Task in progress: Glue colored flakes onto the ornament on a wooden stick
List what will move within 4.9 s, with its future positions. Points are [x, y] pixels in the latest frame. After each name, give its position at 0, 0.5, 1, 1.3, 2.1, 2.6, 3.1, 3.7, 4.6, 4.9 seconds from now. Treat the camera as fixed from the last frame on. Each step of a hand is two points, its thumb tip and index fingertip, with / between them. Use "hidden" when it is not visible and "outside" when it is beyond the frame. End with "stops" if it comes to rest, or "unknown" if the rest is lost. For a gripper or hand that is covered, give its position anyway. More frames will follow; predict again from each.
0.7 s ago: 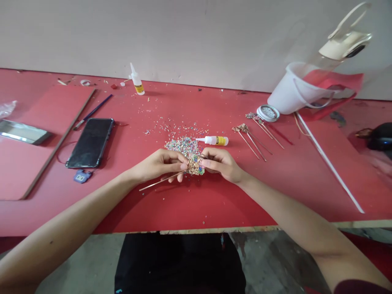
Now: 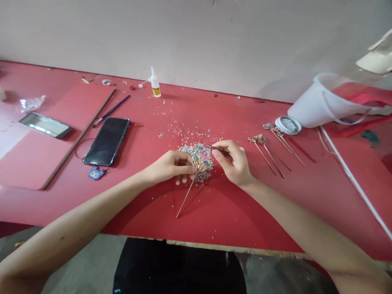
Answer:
metal tweezers: [211, 147] [206, 159] [206, 158] [206, 158] [206, 159] [206, 160] stops
right hand: [213, 153]/[212, 148] [210, 162]/[206, 160] [210, 163]/[206, 161] [210, 162]/[206, 160] [210, 164]/[206, 163] [209, 165]/[207, 164] [209, 165]/[208, 165] [210, 166]/[209, 166] [209, 168]/[208, 169] [209, 168]/[209, 170]

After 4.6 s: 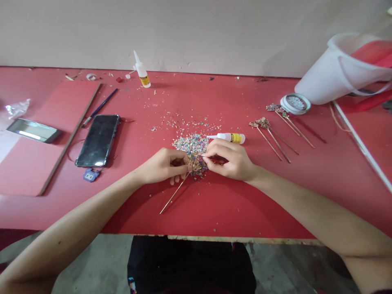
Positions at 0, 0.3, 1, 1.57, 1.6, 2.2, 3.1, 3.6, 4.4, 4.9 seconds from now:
gold ornament on a thin stick: [190, 171] [191, 171] [190, 170] [190, 170] [189, 170] [179, 143] [171, 137] [172, 138] [174, 141] [175, 142]
metal tweezers: [203, 155] [203, 155] [203, 156] [204, 155] [208, 151] [213, 137] [206, 157] [208, 157] [207, 153] [195, 163]
left hand: [194, 169]/[187, 174] [194, 169]/[186, 174] [194, 170]/[185, 175] [192, 169]/[184, 174] [192, 169]/[184, 173] [177, 146]/[174, 154] [167, 135]/[167, 141] [169, 137]/[168, 142] stops
right hand: [207, 160]/[206, 161] [207, 160]/[207, 162] [207, 161]/[207, 162] [209, 158]/[209, 158] [210, 157]/[210, 156] [215, 143]/[210, 138] [211, 161]/[206, 159] [212, 160]/[209, 159] [212, 158]/[207, 155] [202, 167]/[194, 165]

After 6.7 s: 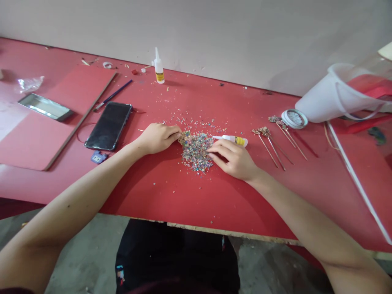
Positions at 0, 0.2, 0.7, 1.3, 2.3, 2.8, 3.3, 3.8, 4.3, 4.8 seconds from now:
metal tweezers: [208, 151] [206, 155] [208, 149] [205, 153] [204, 150] [205, 145] [205, 143] [206, 148] [209, 145] [208, 144]
right hand: [213, 156]/[208, 153] [211, 160]/[206, 157] [213, 156]/[207, 153] [210, 157]/[204, 154] [207, 154]/[202, 152] [208, 149]/[204, 147] [209, 147]/[204, 144] [209, 151]/[206, 148] [213, 150]/[209, 147] [212, 149]/[208, 146]

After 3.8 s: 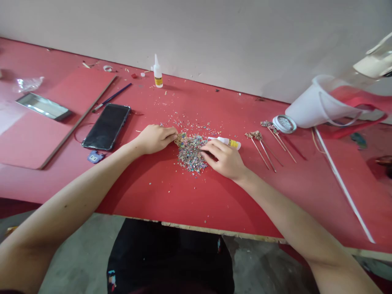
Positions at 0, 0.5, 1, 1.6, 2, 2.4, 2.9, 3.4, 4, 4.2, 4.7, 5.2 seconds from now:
gold ornament on a thin stick: [178, 139] [178, 139] [178, 139] [178, 139] [179, 139] [185, 144] stops
metal tweezers: [202, 149] [204, 147] [204, 146] [204, 145] [207, 143] [208, 145] [205, 146] stops
left hand: [176, 136]/[173, 139] [176, 135]/[173, 139] [176, 136]/[173, 139] [176, 136]/[173, 139] [177, 138]/[174, 141] [183, 145]/[179, 148] stops

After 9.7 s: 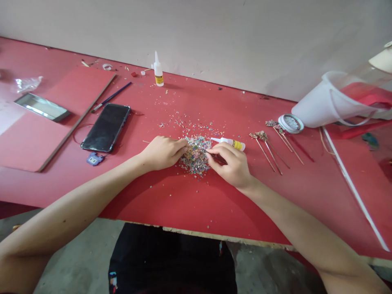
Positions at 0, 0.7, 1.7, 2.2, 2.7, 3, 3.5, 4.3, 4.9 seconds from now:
gold ornament on a thin stick: [188, 149] [188, 150] [193, 160] [190, 162] [190, 164] [190, 164] [189, 165] [188, 165] [193, 158]
metal tweezers: [206, 150] [210, 148] [217, 155] [214, 157] [213, 159] [213, 159] [212, 160] [212, 160] [219, 157]
left hand: [187, 149]/[180, 152] [187, 150]/[181, 152] [197, 143]/[196, 152] [196, 145]/[194, 152] [195, 148]/[192, 153] [194, 144]/[192, 154] [193, 148]/[192, 154] [194, 147]/[192, 154] [193, 141]/[180, 156]
right hand: [210, 157]/[207, 154] [212, 154]/[211, 150] [208, 156]/[219, 164] [204, 159]/[214, 166] [203, 161]/[212, 168] [203, 161]/[212, 167] [202, 163]/[211, 169] [202, 164]/[212, 169] [208, 156]/[219, 165]

